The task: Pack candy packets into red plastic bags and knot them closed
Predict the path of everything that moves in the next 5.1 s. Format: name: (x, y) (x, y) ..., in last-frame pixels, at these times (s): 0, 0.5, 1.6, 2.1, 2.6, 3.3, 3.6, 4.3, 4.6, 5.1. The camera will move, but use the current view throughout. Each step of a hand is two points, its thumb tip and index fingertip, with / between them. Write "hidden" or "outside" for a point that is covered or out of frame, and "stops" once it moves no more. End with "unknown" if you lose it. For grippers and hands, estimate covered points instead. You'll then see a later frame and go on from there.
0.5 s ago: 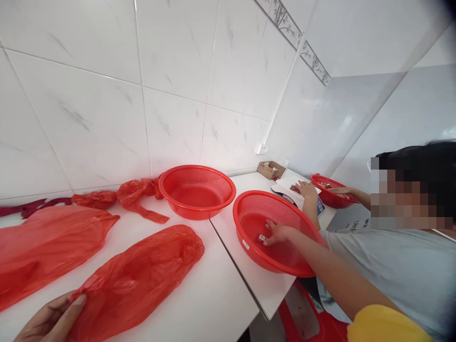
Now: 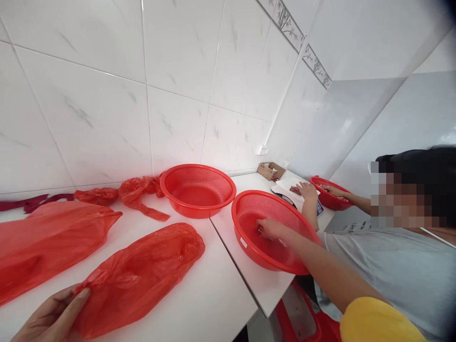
red plastic bag: hidden (142, 277) (139, 274) (138, 275) (126, 283) (125, 275) (122, 278) (136, 269) (137, 278) (115, 275)
handful of red candy packets: hidden hidden (147, 265) (147, 265) (147, 265) (147, 265) (147, 265) (156, 255) (169, 244) (133, 265)
pink and white candy packet: (283, 243) (283, 243) (283, 243) (271, 219) (260, 199) (141, 282) (151, 268) (153, 253) stops

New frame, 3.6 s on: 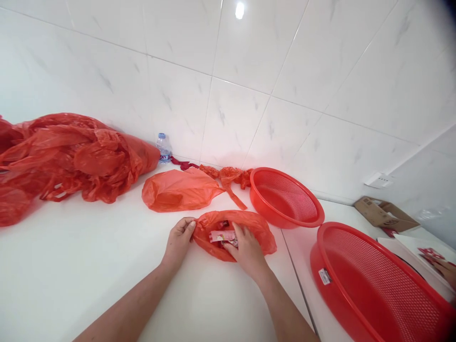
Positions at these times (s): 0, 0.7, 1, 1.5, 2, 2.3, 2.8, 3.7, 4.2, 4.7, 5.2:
red plastic bag: (235, 234) (237, 233) (236, 239) (234, 230) (233, 229) (236, 231) (236, 237) (241, 248) stops
handful of red candy packets: (227, 231) (236, 230) (247, 228) (226, 228) (229, 232) (232, 229) (231, 228) (221, 218) (220, 216) (220, 217) (222, 222)
pink and white candy packet: (223, 237) (226, 226) (226, 226) (226, 226) (226, 226) (226, 226) (226, 226) (226, 226) (225, 232) (231, 239) (231, 239)
left hand: (197, 222)/(199, 224) (235, 260)/(241, 253) (230, 259)/(234, 267) (226, 219)/(223, 213) (225, 232)/(225, 219) (227, 232)/(217, 209) (229, 231)/(228, 227) (216, 222)/(216, 218) (214, 220)/(214, 216) (213, 222)/(210, 220) (216, 225)/(206, 224)
right hand: (228, 244)/(232, 223) (248, 235)/(246, 225) (259, 223)/(254, 225) (236, 237)/(224, 230) (244, 227)/(246, 215) (245, 228)/(243, 227) (244, 229)/(245, 221) (246, 231)/(248, 227) (230, 229)/(225, 228) (242, 220)/(239, 218) (243, 223)/(241, 223)

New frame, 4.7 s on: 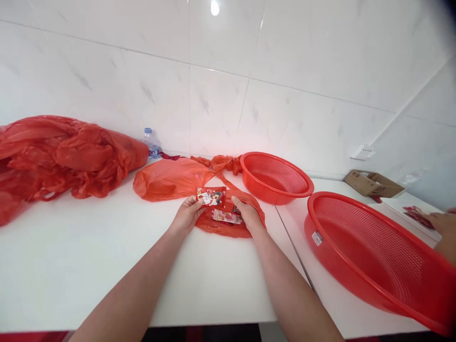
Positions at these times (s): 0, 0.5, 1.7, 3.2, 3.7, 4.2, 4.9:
handful of red candy packets: (212, 198) (215, 203) (225, 202) (225, 202) (224, 198) (224, 198) (228, 200)
pink and white candy packet: (227, 218) (227, 218) (227, 218) (230, 214) (233, 204) (226, 202) (231, 210)
left hand: (205, 201)/(202, 201) (208, 203)/(199, 205) (216, 202)/(212, 189) (226, 220)/(227, 214) (216, 206)/(221, 208) (211, 205)/(220, 204) (209, 209)/(220, 212)
right hand: (234, 198)/(231, 198) (235, 200)/(234, 201) (235, 206)/(233, 203) (235, 204)/(231, 204) (221, 220)/(224, 220) (226, 216)/(226, 213) (241, 202)/(246, 204)

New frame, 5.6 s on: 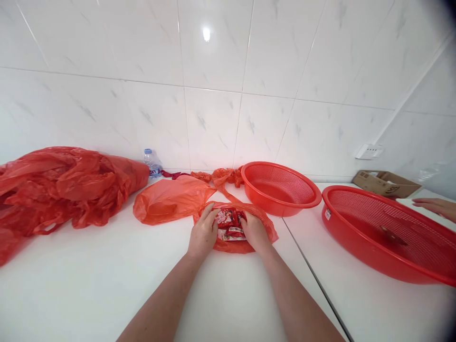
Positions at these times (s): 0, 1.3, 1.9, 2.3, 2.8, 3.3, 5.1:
left hand: (213, 222)/(220, 210) (230, 228)/(231, 221) (231, 234)/(222, 236) (232, 233)/(223, 237) (223, 223)/(225, 218) (219, 226)/(223, 221) (222, 225)/(218, 206)
right hand: (243, 219)/(240, 211) (237, 219)/(236, 222) (234, 222)/(235, 227) (235, 221)/(236, 227) (239, 218)/(236, 218) (246, 216)/(239, 212) (243, 215)/(237, 215)

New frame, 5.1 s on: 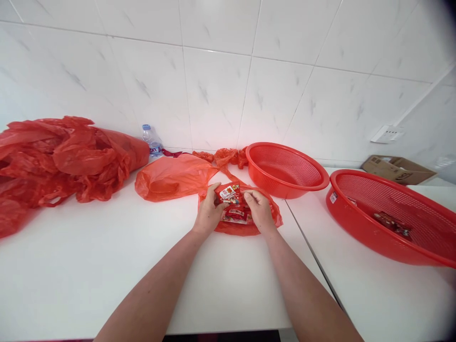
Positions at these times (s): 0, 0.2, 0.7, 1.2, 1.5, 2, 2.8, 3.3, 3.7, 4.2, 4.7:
handful of red candy packets: (232, 198) (233, 200) (231, 202) (231, 200) (233, 201) (232, 202) (229, 204) (229, 208) (234, 200) stops
left hand: (224, 204)/(221, 185) (219, 202)/(221, 185) (217, 200)/(225, 193) (217, 197)/(224, 190) (219, 198)/(227, 193) (217, 198)/(227, 192) (219, 200)/(220, 186) (222, 200)/(223, 189) (228, 203)/(221, 187) stops
right hand: (246, 195)/(240, 195) (247, 195)/(242, 198) (236, 215)/(239, 216) (246, 200)/(240, 199) (249, 206)/(243, 197) (248, 202)/(243, 193) (238, 202)/(236, 196) (237, 204)/(232, 202) (244, 197)/(241, 199) (239, 202)/(236, 196) (238, 202)/(235, 194)

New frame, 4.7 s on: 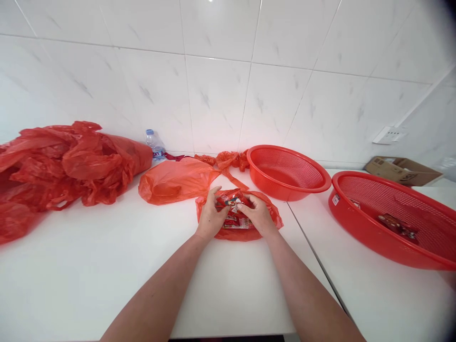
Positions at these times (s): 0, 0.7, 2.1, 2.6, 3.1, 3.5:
left hand: (228, 206)/(221, 187) (234, 210)/(224, 187) (218, 203)/(225, 193) (223, 205)/(225, 194) (217, 202)/(221, 200) (218, 203)/(221, 204)

